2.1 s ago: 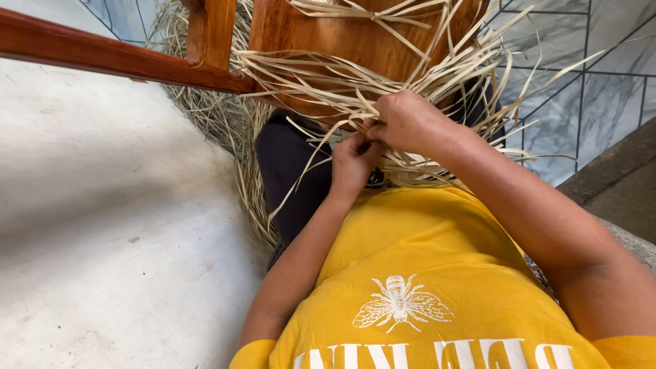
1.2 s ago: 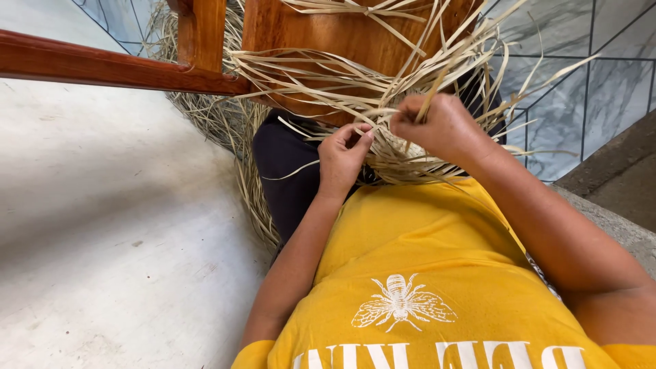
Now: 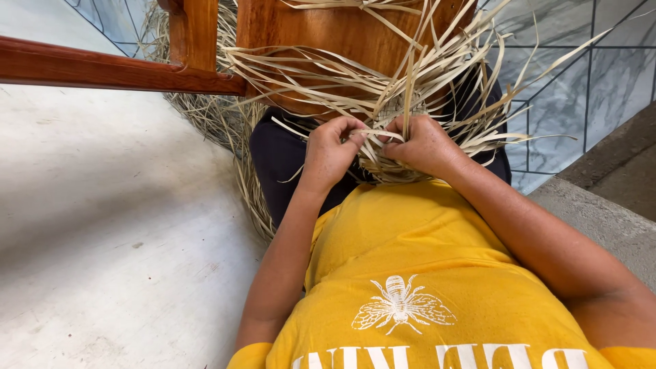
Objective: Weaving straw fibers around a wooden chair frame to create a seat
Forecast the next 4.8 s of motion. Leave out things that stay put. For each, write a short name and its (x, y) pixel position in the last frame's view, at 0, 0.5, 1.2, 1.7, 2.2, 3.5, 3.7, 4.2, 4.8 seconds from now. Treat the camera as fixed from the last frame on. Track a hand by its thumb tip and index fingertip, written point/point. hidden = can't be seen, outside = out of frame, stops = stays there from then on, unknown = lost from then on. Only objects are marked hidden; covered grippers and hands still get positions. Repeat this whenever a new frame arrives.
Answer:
left hand: (365, 139)/(367, 131) (367, 135)/(366, 133) (368, 138)/(368, 138) (370, 139)/(371, 138) (371, 133)/(368, 131) (366, 124)/(352, 110) (370, 133)/(369, 126) (367, 130)/(365, 126) (367, 127)/(367, 129)
right hand: (385, 154)/(383, 144) (375, 145)/(378, 145) (383, 153)/(382, 149) (384, 149)/(382, 146) (370, 105)/(374, 108) (377, 126)/(378, 127) (386, 154)/(395, 150) (385, 147)/(384, 143) (386, 148)/(399, 143)

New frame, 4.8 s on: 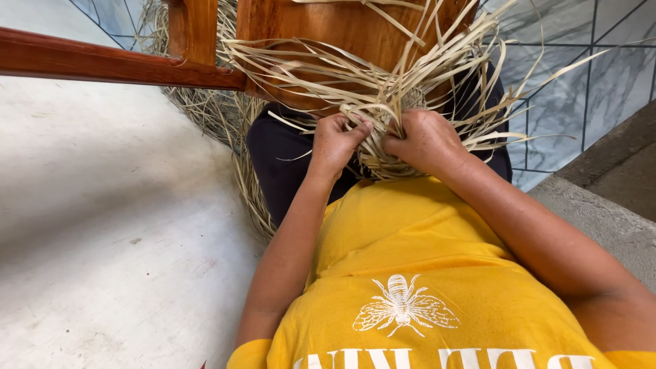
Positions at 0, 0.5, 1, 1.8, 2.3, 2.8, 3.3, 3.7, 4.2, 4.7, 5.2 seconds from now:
left hand: (368, 124)/(368, 126) (371, 122)/(372, 121) (375, 123)/(375, 122) (374, 119)/(381, 122) (378, 127)/(377, 126) (371, 123)/(367, 124) (369, 120)/(368, 112) (382, 117)/(380, 125) (382, 120)/(379, 121) (379, 118)/(378, 118) (382, 112)/(381, 116)
right hand: (387, 145)/(400, 140) (392, 127)/(397, 131) (376, 115)/(394, 117) (386, 110)/(388, 116) (386, 111)/(372, 107) (373, 107)/(371, 98) (378, 110)/(377, 98) (386, 111)/(382, 106) (399, 128)/(398, 118) (509, 163)/(480, 153) (397, 99)/(393, 102)

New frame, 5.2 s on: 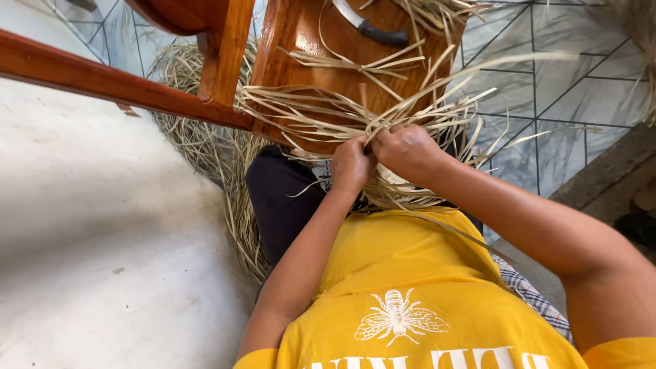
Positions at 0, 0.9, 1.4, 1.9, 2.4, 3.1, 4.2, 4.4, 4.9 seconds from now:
left hand: (376, 151)/(375, 155) (376, 149)/(370, 146) (373, 146)/(368, 145) (369, 147)/(362, 145) (380, 157)/(370, 148) (380, 160)/(375, 147) (367, 156)/(364, 148) (370, 157)/(363, 150) (375, 156)/(344, 116)
right hand: (390, 141)/(386, 144) (395, 143)/(386, 143) (382, 133)/(378, 137) (388, 156)/(387, 146) (383, 134)/(389, 140) (402, 151)/(405, 158) (377, 205)/(390, 186) (402, 204)/(413, 196) (378, 149)/(379, 148)

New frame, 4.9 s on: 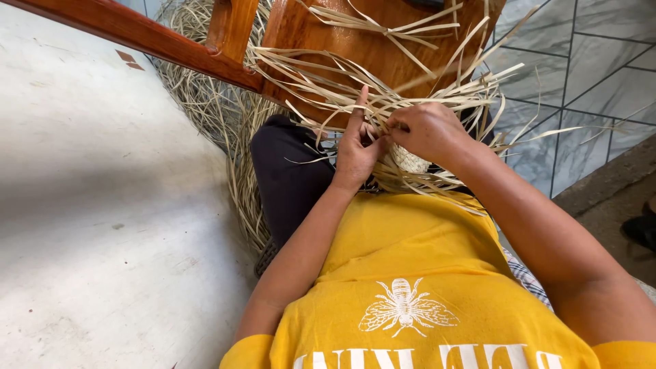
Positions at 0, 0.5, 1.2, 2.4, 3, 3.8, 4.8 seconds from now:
left hand: (388, 137)/(360, 91) (374, 118)/(353, 98) (343, 146)/(349, 142) (336, 133)/(330, 116) (385, 138)/(380, 139) (379, 143)/(375, 144) (368, 143)/(369, 141)
right hand: (393, 130)/(393, 129) (382, 132)/(385, 125) (382, 129)/(383, 127) (381, 126)/(382, 124) (400, 124)/(394, 121) (393, 131)/(395, 121) (386, 134)/(385, 116)

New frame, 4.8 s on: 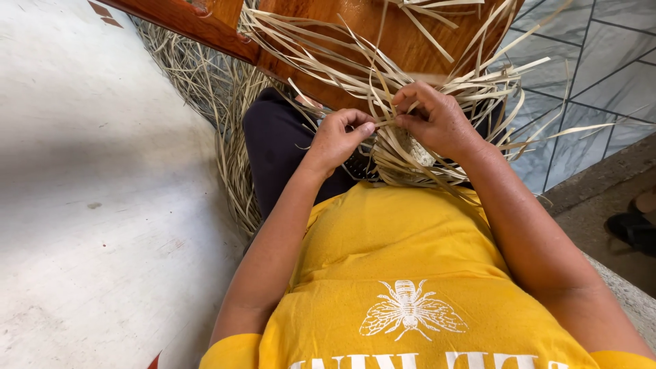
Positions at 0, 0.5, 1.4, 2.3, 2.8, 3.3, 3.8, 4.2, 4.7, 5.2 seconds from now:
left hand: (375, 129)/(376, 127) (375, 132)/(382, 124) (386, 129)/(387, 136) (384, 129)/(391, 129) (383, 126)/(392, 127) (395, 131)/(391, 129) (394, 123)/(396, 120) (387, 122)/(390, 124) stops
right hand: (396, 120)/(397, 101) (397, 121)/(398, 91) (397, 118)/(402, 90) (400, 136)/(397, 136) (420, 105)/(424, 110) (404, 102)/(400, 104) (396, 112)/(400, 107) (403, 142)/(405, 131) (399, 144)/(412, 148) (401, 143)/(404, 146)

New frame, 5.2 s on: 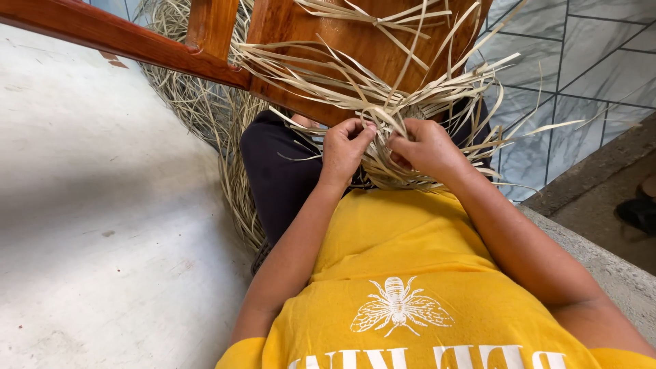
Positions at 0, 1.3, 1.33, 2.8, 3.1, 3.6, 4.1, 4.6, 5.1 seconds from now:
left hand: (372, 130)/(376, 129) (374, 130)/(374, 128) (375, 129)/(375, 129) (377, 134)/(377, 137) (381, 133)/(379, 138) (380, 132)/(382, 133) (376, 135)/(377, 131) (380, 140)/(380, 134) (388, 135)/(387, 132)
right hand: (391, 148)/(394, 151) (377, 109)/(381, 105) (376, 108)/(380, 105) (390, 127)/(387, 124) (388, 123)/(386, 119) (393, 112)/(388, 106) (393, 116)/(389, 107) (388, 117)/(387, 106) (399, 135)/(402, 129)

